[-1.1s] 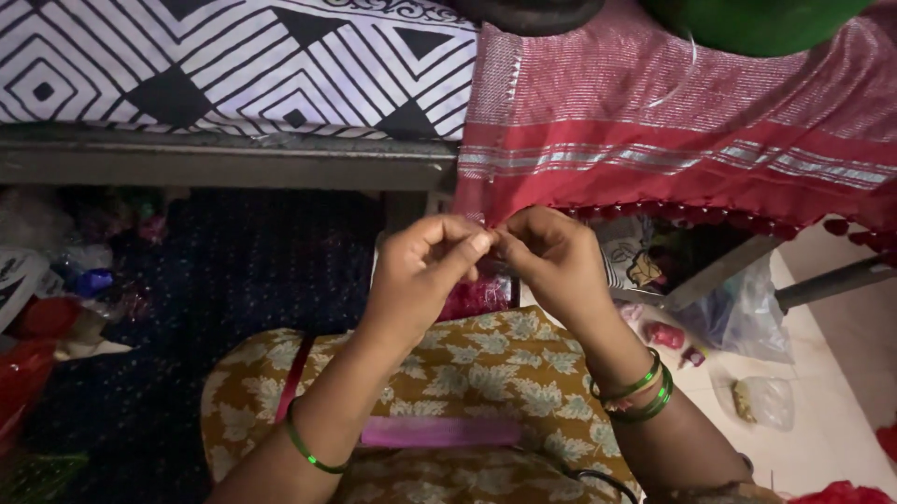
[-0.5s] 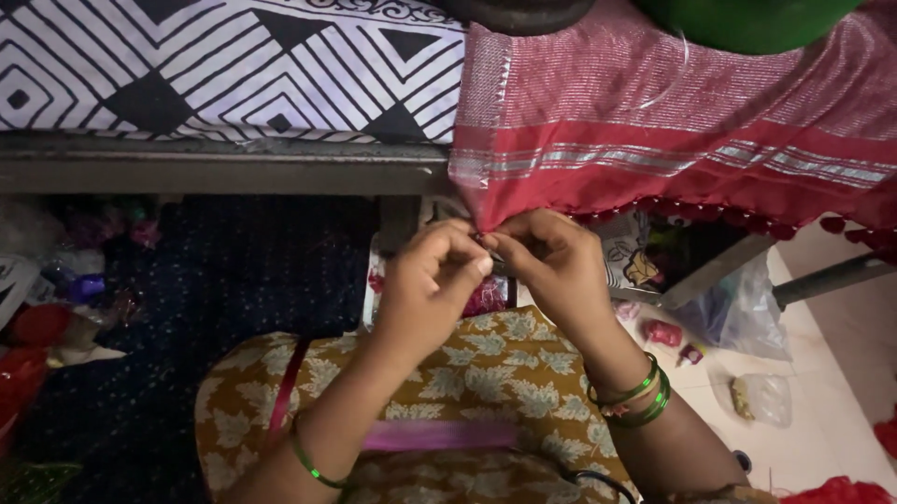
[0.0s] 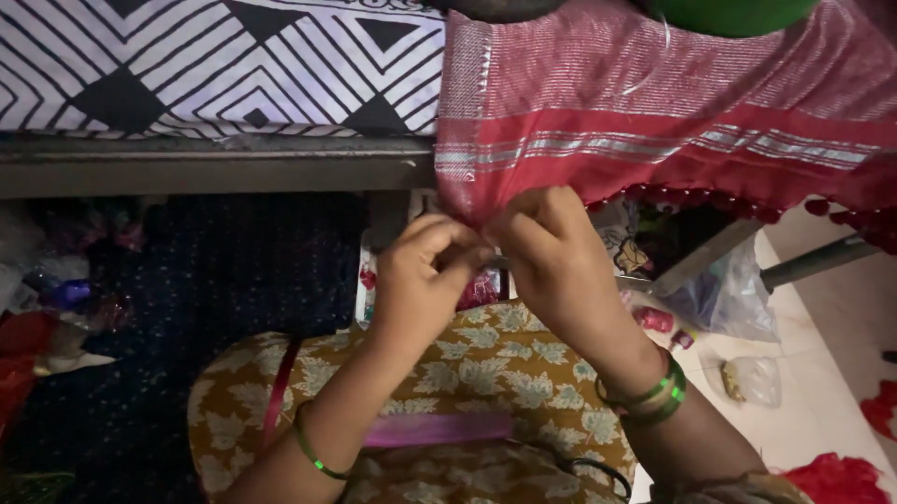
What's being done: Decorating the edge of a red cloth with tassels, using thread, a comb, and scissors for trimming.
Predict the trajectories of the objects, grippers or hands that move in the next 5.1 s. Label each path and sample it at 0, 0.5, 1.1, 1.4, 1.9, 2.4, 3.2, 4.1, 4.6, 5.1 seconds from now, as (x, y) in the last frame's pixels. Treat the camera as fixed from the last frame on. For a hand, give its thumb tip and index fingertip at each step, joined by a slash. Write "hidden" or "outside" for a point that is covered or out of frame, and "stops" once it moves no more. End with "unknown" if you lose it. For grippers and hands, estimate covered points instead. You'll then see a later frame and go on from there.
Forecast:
red thread tassel: (484, 244) (481, 242) (479, 241) (482, 243) (478, 244) (478, 238) hidden hidden (484, 267) (474, 245)
left hand: (483, 252)/(480, 244) (463, 252)/(470, 239) (482, 269)/(482, 262) (488, 272)/(477, 261) (466, 244)/(457, 244) (468, 245)/(462, 245) (457, 248)/(450, 246) (501, 254)/(494, 247) (467, 231)/(481, 228) (471, 266)/(469, 268)
right hand: (506, 238)/(496, 225) (494, 250)/(478, 228) (506, 215)/(522, 215) (496, 254)/(498, 249) (516, 258)/(494, 238) (507, 255)/(497, 240) (482, 248)/(470, 223) (520, 253)/(523, 241) (520, 236)/(534, 238) (490, 336)/(486, 328)

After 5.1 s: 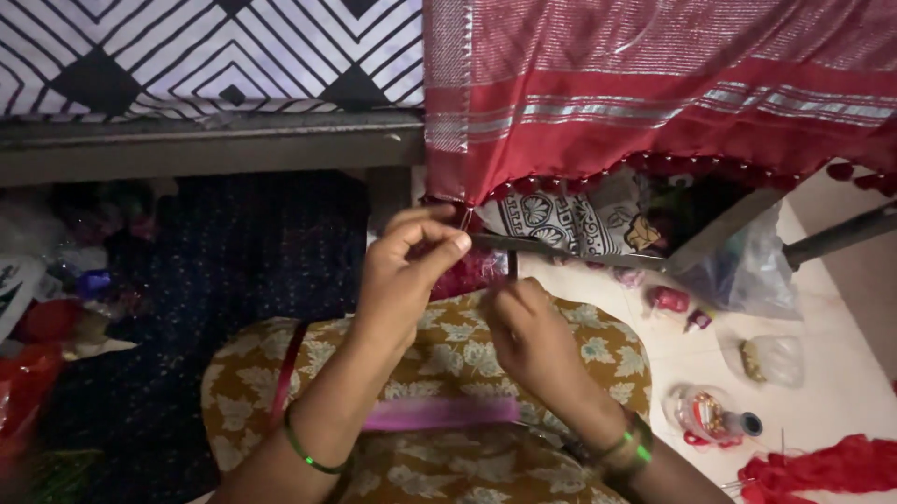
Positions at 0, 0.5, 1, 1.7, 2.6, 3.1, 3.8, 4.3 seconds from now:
black-handled metal scissors: (572, 448) (592, 455) (600, 457) (571, 322) (652, 276) (590, 231) (598, 351) (588, 407)
red thread tassel: (467, 223) (450, 202) (456, 210) (461, 208) (474, 195) hidden hidden hidden
left hand: (464, 244)/(463, 246) (440, 200)/(430, 202) (438, 217)/(435, 222) (436, 219)/(430, 221) (480, 202)/(495, 210) (477, 221)/(490, 226) (467, 189)/(481, 183) (475, 180)/(479, 185)

